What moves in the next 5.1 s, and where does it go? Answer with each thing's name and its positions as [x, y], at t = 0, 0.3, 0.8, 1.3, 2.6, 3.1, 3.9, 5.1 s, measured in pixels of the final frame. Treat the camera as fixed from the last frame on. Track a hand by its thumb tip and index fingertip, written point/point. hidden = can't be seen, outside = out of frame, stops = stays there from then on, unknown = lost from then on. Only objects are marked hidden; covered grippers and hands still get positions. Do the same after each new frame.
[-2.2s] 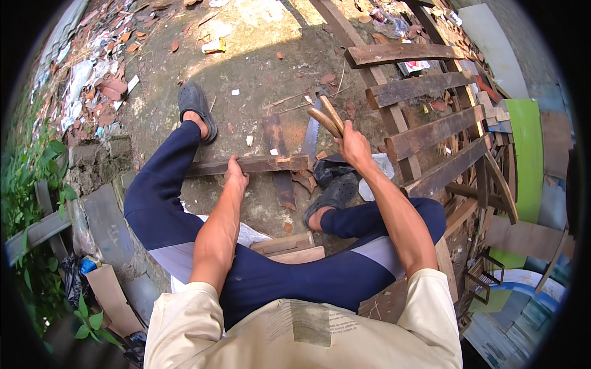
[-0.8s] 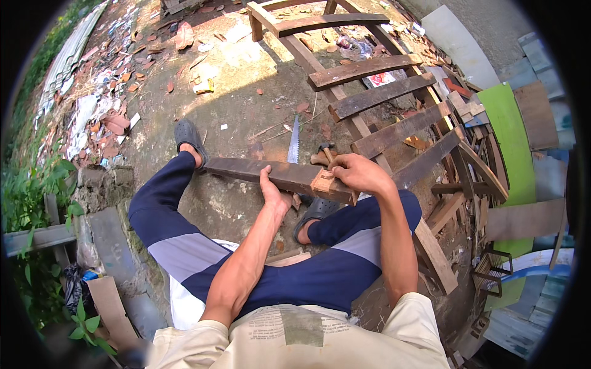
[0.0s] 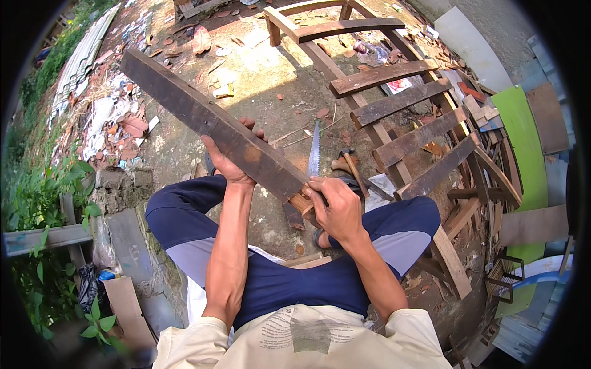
dark wooden plank with notched end: [222, 131] [234, 146] [252, 168] [284, 133] [333, 182] [320, 185] [283, 199] [267, 169]
left hand: [198, 139]/[243, 121] [218, 141]/[242, 134] [254, 154]/[248, 156] [272, 178]/[258, 155] [291, 198]/[280, 165] [273, 209]/[273, 184] [270, 216]/[265, 194] [277, 200]/[269, 185]
right hand: [312, 191]/[314, 183] [315, 180]/[318, 183] [299, 191]/[301, 189] [318, 162]/[320, 160] [329, 149]/[330, 156] [351, 148]/[344, 155] [340, 175]/[344, 168] [316, 214]/[315, 208]

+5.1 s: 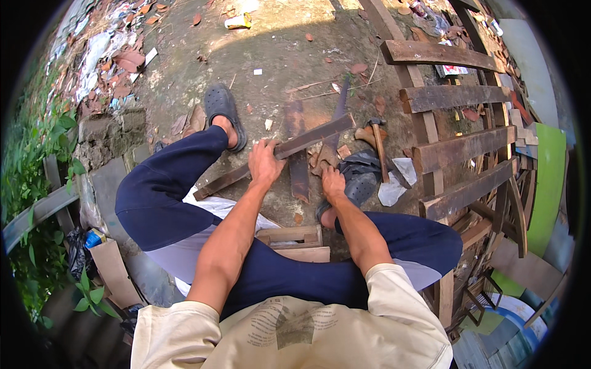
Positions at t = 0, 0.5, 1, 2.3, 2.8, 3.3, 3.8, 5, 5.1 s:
dark wooden plank with notched end: [275, 153] [283, 158] [267, 157] [288, 202] [288, 202] [294, 146] [283, 149] stops
hand saw with wooden handle: [332, 137] [335, 141] [336, 140] outside outside outside [329, 344] [356, 248] [363, 252]
left hand: [284, 161]/[278, 142] [286, 162]/[275, 146] [286, 153]/[276, 138] [260, 80]/[263, 83] [262, 62]/[269, 62] [304, 134]/[288, 111] [312, 147]/[297, 120] [316, 128]/[311, 123] [316, 127]/[309, 122]
right hand: [324, 179]/[325, 171] [327, 172]/[326, 163] [324, 171]/[336, 165] [394, 219]/[388, 221] [406, 229]/[397, 231] [382, 204]/[379, 211] [368, 213]/[372, 217] [335, 236]/[344, 235] [335, 234]/[344, 233]

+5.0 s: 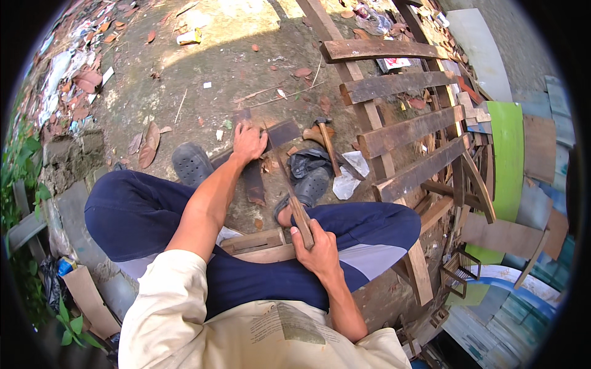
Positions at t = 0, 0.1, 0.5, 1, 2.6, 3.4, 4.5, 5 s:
hand saw with wooden handle: [287, 184] [287, 184] [285, 174] [279, 162] [274, 150] [285, 172] [276, 144] [273, 135]
left hand: [264, 134]/[259, 131] [264, 133]/[257, 130] [261, 134]/[256, 126] [261, 134]/[252, 128] [261, 138]/[250, 132] [268, 157]/[241, 132] [253, 163]/[241, 134] [253, 161]/[242, 133]
right hand: [293, 230]/[303, 228] [293, 228]/[302, 226] [289, 216]/[298, 216] [288, 207]/[294, 205] [277, 197]/[285, 197] [296, 215]/[307, 194] [285, 189]/[285, 161] [284, 179]/[282, 153]

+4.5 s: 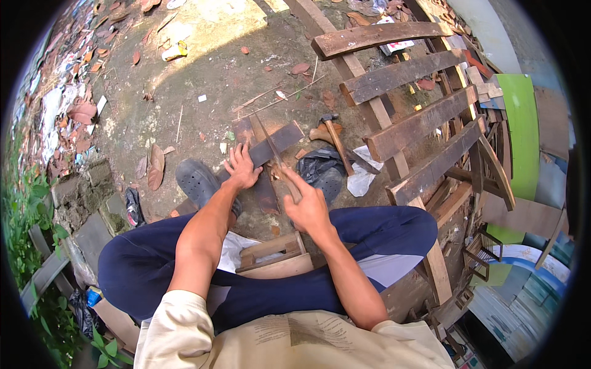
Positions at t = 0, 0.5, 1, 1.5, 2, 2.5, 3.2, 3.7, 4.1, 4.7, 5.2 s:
hand saw with wooden handle: [277, 159] [273, 148] [271, 146] [275, 160] [290, 188] [296, 198] [273, 147] [276, 156] [275, 157] [283, 171] [339, 213]
right hand: [292, 203]/[288, 174] [290, 192]/[285, 166] [287, 190]/[284, 164] [293, 206]/[289, 176] [309, 237]/[303, 204] [316, 250]/[311, 217] [286, 197]/[282, 170] [291, 206]/[286, 176] [285, 199]/[282, 171] [295, 220]/[294, 185] [358, 273]/[363, 242]

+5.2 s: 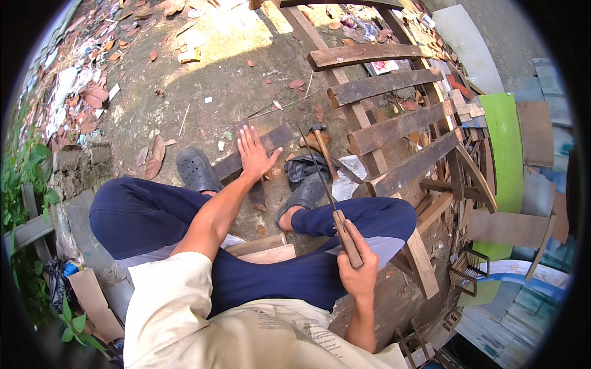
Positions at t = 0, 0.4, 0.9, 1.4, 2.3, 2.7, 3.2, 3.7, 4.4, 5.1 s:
hand saw with wooden handle: [328, 192] [312, 165] [298, 168] [281, 172] [280, 171] [283, 168] [277, 157] [275, 154] [273, 158] [265, 150]
left hand: [285, 154]/[257, 130] [274, 172]/[268, 148] [248, 163]/[235, 142] [248, 161]/[235, 141] [252, 165]/[234, 145] [242, 173]/[233, 144] [237, 166]/[239, 145] [241, 170]/[234, 155] [249, 153]/[224, 151] [250, 157]/[224, 154]
right hand: [344, 252]/[349, 220] [327, 212]/[331, 187] [313, 208]/[314, 184] [290, 216]/[300, 184] [285, 207]/[290, 182] [288, 197]/[291, 176] [281, 183]/[285, 161] [280, 179]/[282, 157] [277, 191]/[283, 163] [253, 188]/[269, 159]

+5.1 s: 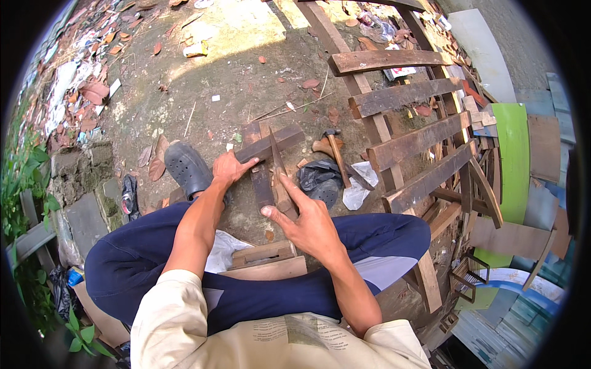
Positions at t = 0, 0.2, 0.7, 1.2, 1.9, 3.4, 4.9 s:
hand saw with wooden handle: [279, 166] [279, 158] [287, 161] [279, 164] [286, 184] [286, 174] [279, 159]
right hand: [266, 210]/[283, 175] [271, 188]/[282, 157] [291, 195]/[298, 167] [280, 195]/[288, 167] [288, 225]/[296, 192] [294, 207]/[297, 179] [282, 205]/[288, 168]

